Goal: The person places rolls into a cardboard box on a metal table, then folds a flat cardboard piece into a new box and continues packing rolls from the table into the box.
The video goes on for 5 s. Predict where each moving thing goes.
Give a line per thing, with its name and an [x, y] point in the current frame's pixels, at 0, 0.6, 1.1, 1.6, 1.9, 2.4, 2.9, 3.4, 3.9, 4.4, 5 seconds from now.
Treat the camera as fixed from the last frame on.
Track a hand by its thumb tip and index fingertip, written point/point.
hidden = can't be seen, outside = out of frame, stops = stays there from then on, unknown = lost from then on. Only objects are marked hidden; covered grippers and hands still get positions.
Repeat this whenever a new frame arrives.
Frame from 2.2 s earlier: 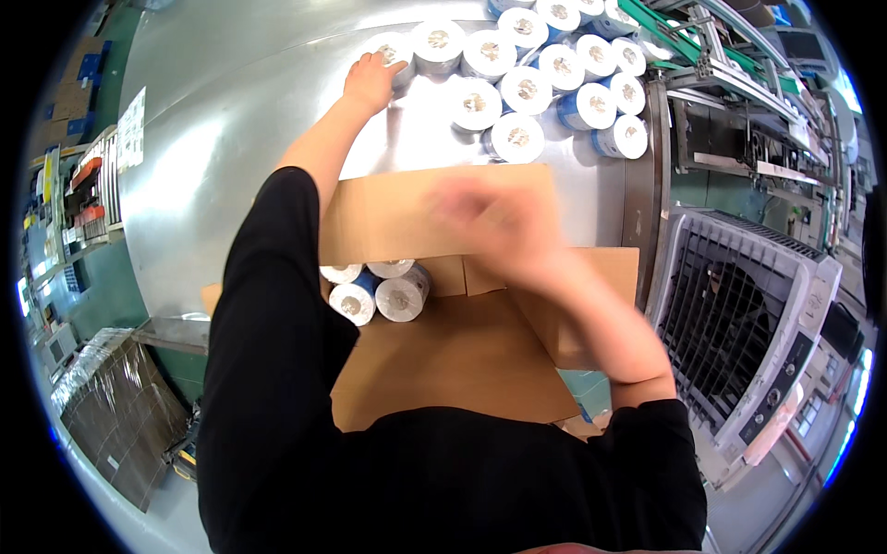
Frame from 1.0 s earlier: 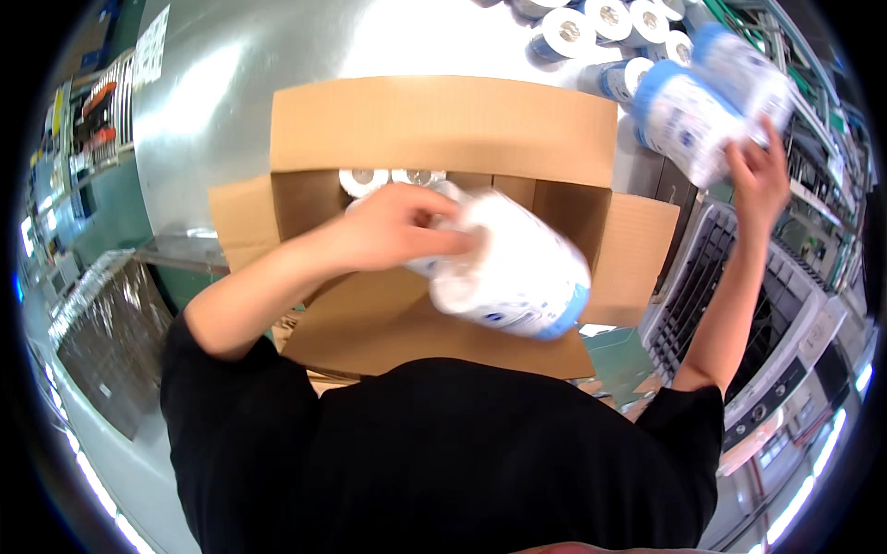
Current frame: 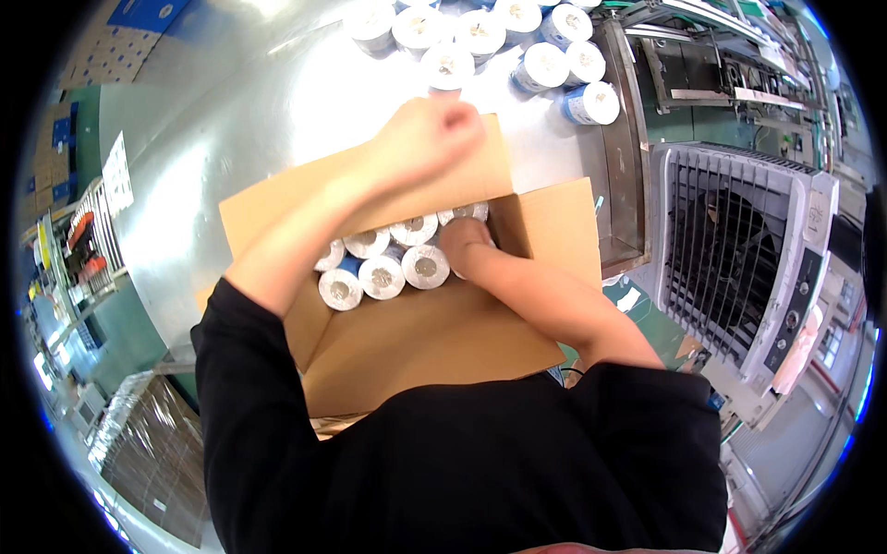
white roll in blue wrapper: [473, 269] [463, 250] [463, 250] [463, 250] [463, 250] [463, 250] [463, 250] [463, 250] hidden hidden hidden
white roll in blue wrapper: [419, 29] [409, 33] [288, 97] [297, 272] hidden hidden hidden hidden [290, 264] [290, 264] hidden
white roll in blue wrapper: [448, 66] [439, 73] [273, 166] [329, 321] [319, 315] [319, 315] [319, 315] [319, 315] [319, 315] [319, 315] hidden
white roll in blue wrapper: [542, 68] [535, 70] [570, 84] [375, 261] [344, 254] [338, 257] [338, 257] [338, 257] [338, 257] [338, 257] hidden
white roll in blue wrapper: [582, 62] [584, 65] [622, 55] [398, 329] [361, 303] [362, 297] [362, 297] [362, 297] [362, 297] [362, 297] hidden
white roll in blue wrapper: hidden hidden hidden hidden [350, 34] [365, 38] [396, 49] [253, 298] [407, 283] [423, 279] [423, 279]
white roll in blue wrapper: hidden hidden hidden hidden outside outside [408, 4] [379, 197] [382, 226] [407, 234] [407, 234]
white roll in blue wrapper: hidden hidden hidden [453, 51] [453, 51] [453, 51] [472, 107] [524, 69] [444, 220] [468, 216] [468, 216]
white roll in blue wrapper: hidden hidden hidden [498, 33] [498, 33] [498, 33] [486, 60] [590, 20] [458, 287] [479, 268] [479, 268]
white roll in blue wrapper: hidden hidden hidden hidden hidden hidden hidden hidden hidden outside [424, 7]
white roll in blue wrapper: hidden hidden hidden hidden hidden hidden hidden hidden hidden [447, 8] [480, 17]
white roll in blue wrapper: [595, 104] [595, 104] [595, 104] [595, 104] [595, 104] [595, 104] [595, 104] [595, 104] [595, 104] [595, 104] [563, 132]
left hand: [469, 147]/[469, 144] [431, 70]/[427, 52] [248, 140]/[255, 108] [317, 310]/[318, 299] [323, 295]/[321, 280] [367, 34]/[336, 20] [390, 38]/[404, 27] [271, 222]/[282, 188] [402, 273]/[407, 249] [418, 57]/[407, 37] [477, 14]/[449, 4]
right hand: [462, 254]/[461, 246] [540, 74]/[581, 80] [603, 90]/[626, 76] [420, 313]/[390, 273] [364, 294]/[350, 262] [464, 67]/[512, 54] [476, 96]/[485, 68] [567, 80]/[586, 38] [471, 273]/[455, 227] [554, 162]/[556, 153] [575, 134]/[585, 126]

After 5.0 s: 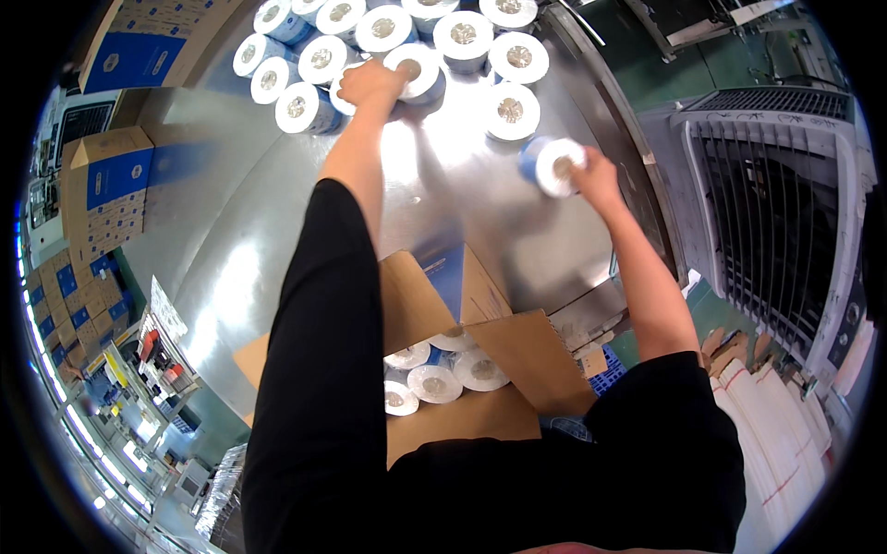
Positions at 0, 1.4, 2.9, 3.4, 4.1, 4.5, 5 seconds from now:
brown cardboard box: [443, 360] [443, 360] [443, 360] [443, 360] [387, 354] [387, 342] [369, 331]
white roll in blue wrapper: [352, 89] [305, 421] hidden [303, 425] [303, 425] hidden hidden
white roll in blue wrapper: [413, 72] [346, 456] [340, 449] [340, 449] [340, 449] hidden hidden
white roll in blue wrapper: [556, 166] [344, 404] hidden [342, 411] [342, 411] hidden hidden
white roll in blue wrapper: [511, 111] [390, 433] [385, 426] [385, 426] [385, 426] hidden hidden
white roll in blue wrapper: hidden hidden [555, 432] outside outside outside hidden
white roll in blue wrapper: hidden hidden [673, 408] outside outside outside hidden
left hand: [408, 72]/[377, 70] [340, 431]/[338, 413] [266, 408]/[265, 367] [423, 379]/[419, 362] [299, 405]/[262, 400] [359, 424]/[347, 413] [316, 309]/[290, 296]
right hand: [569, 164]/[580, 146] [391, 421]/[363, 390] [584, 186]/[607, 133] [491, 420]/[468, 392] [560, 328]/[592, 303] [427, 376]/[438, 359] [465, 369]/[488, 303]

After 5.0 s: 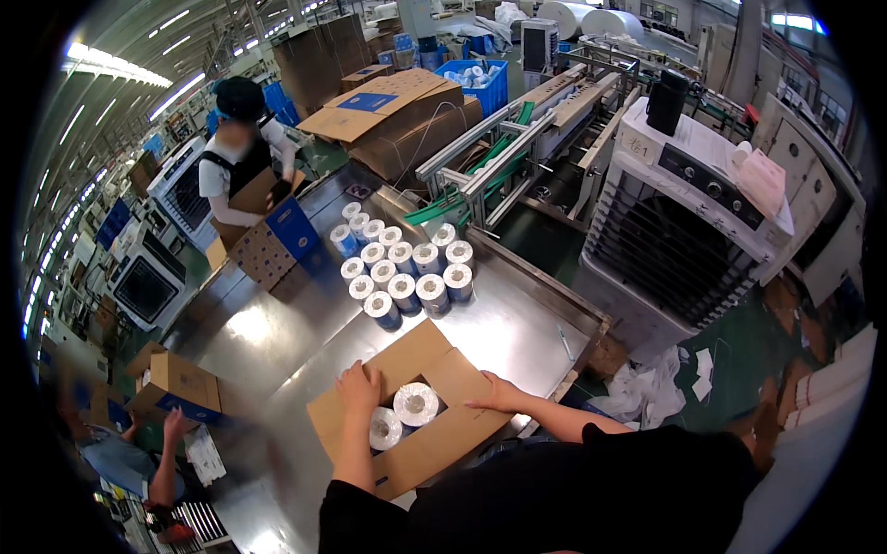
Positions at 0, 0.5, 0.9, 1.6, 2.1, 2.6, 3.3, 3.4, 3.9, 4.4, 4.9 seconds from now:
brown cardboard box: [405, 413] [356, 468] [259, 496] [220, 492] stops
brown cardboard box with blue label: hidden outside outside outside outside outside [555, 518] [553, 480] [541, 422] [559, 394] [505, 395]
left hand: [374, 369]/[360, 360] [437, 448]/[392, 434] [289, 494]/[252, 485] outside outside outside [568, 379]/[557, 382] [535, 390]/[512, 382] [405, 464]/[368, 455] [404, 494]/[411, 491] [438, 439]/[439, 430]
right hand: [468, 405]/[477, 372] [430, 439]/[423, 426] [463, 468]/[461, 456] [507, 461]/[510, 456] [541, 455]/[539, 451] [561, 414]/[558, 413] [537, 391]/[523, 383] [552, 356]/[545, 348] [536, 344]/[526, 308] [535, 307]/[547, 280] [497, 363]/[525, 348]

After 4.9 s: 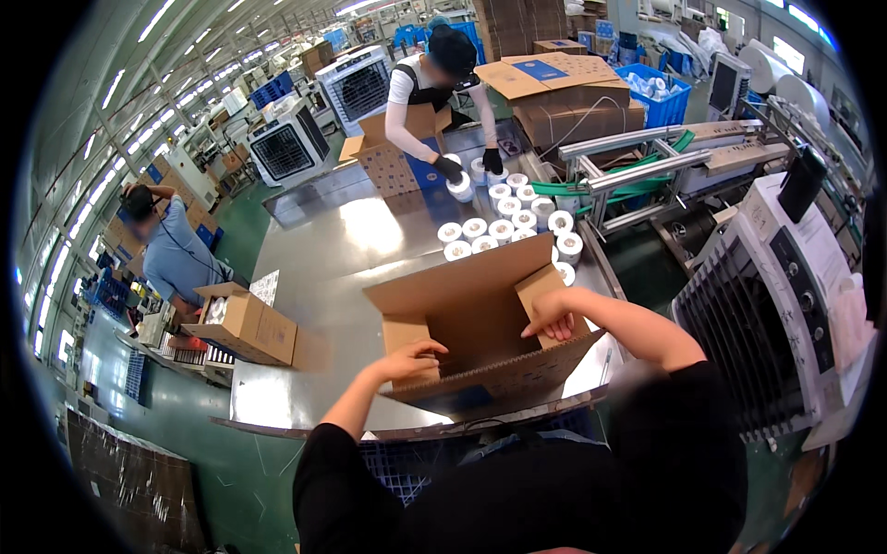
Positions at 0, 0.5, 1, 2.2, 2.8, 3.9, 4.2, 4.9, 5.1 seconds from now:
brown cardboard box with blue label: [478, 332] [470, 325] [494, 339] [498, 342] [510, 346] [530, 337] [519, 353] [523, 356] [526, 354]
left hand: [435, 364]/[442, 359] [447, 315]/[438, 332] [408, 284]/[399, 288] [409, 372]/[398, 362] [408, 375]/[415, 377] [449, 386]/[438, 372] [446, 398]/[443, 384] [402, 332]/[411, 341] [418, 311]/[421, 329]
right hand: [524, 334]/[557, 337] [548, 246]/[550, 235] [534, 322]/[553, 289] [425, 324]/[427, 318] [604, 300]/[606, 280] [618, 303]/[620, 280] [602, 323]/[589, 302] [567, 274]/[569, 264] [569, 260]/[572, 266]

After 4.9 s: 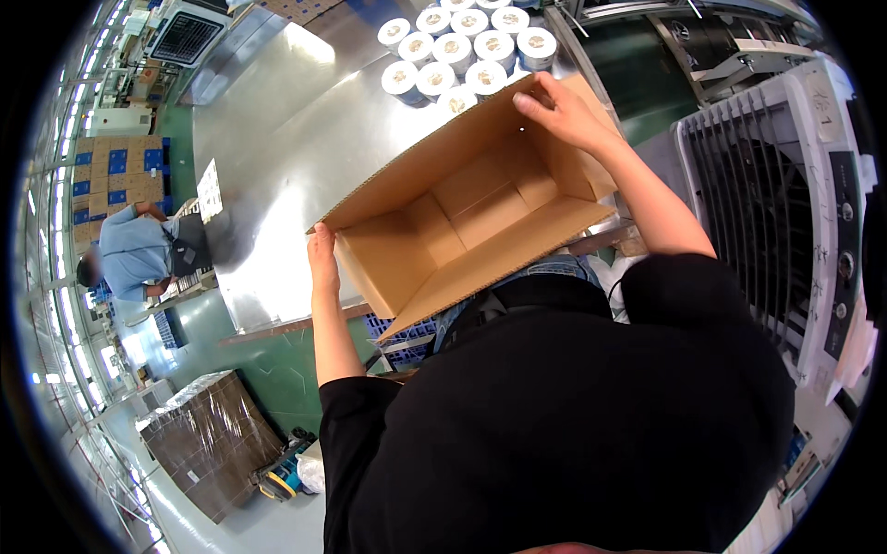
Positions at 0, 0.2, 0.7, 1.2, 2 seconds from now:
brown cardboard box with blue label: [471, 215] [477, 209] [489, 217] [493, 241] [503, 245]
left hand: [315, 223]/[336, 219] [324, 190]/[344, 197] [405, 185]/[386, 159] [450, 180]/[446, 179] [449, 130]/[445, 115]
right hand: [519, 103]/[524, 79] [523, 76]/[531, 79] [528, 123]/[526, 107] [522, 153]/[555, 146] [533, 103]/[541, 86]

